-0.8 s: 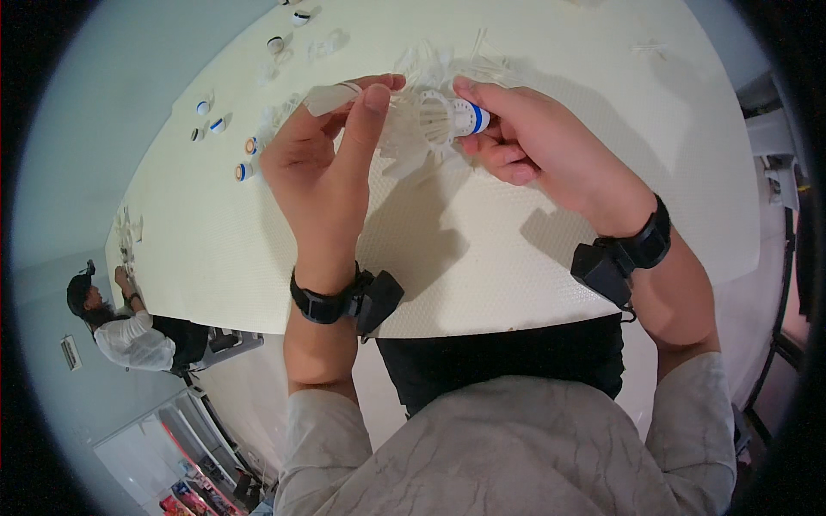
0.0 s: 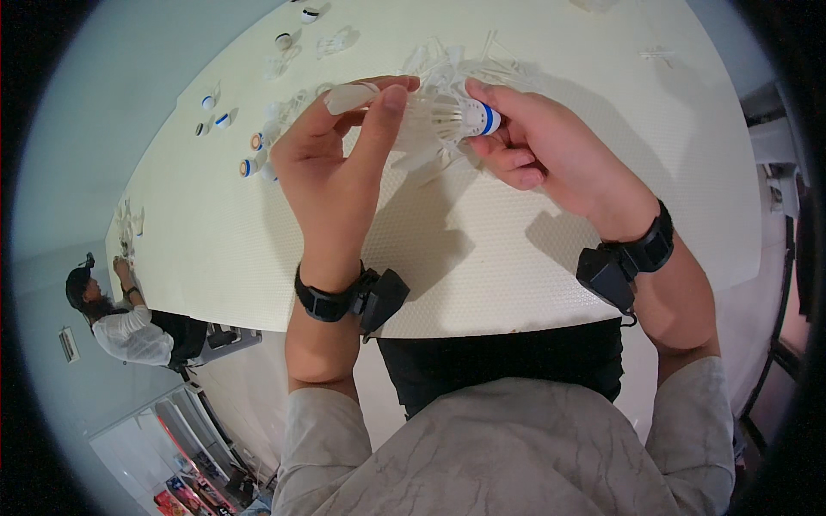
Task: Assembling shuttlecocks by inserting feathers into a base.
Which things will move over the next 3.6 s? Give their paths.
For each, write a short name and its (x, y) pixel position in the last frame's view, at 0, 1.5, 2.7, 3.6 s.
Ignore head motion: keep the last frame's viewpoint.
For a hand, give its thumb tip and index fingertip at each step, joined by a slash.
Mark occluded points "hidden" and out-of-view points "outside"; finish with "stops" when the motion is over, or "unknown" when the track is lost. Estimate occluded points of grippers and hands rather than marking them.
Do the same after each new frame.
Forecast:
white shuttlecock with blue band: (457, 119) (471, 124) (458, 119) (470, 106)
white feather: (352, 97) (367, 119) (355, 102) (361, 95)
left hand: (394, 93)/(397, 87) (404, 110)/(406, 91) (396, 96)/(401, 80) (343, 88)/(335, 61)
right hand: (473, 81)/(483, 146) (487, 78)/(508, 151) (478, 68)/(496, 147) (495, 68)/(511, 140)

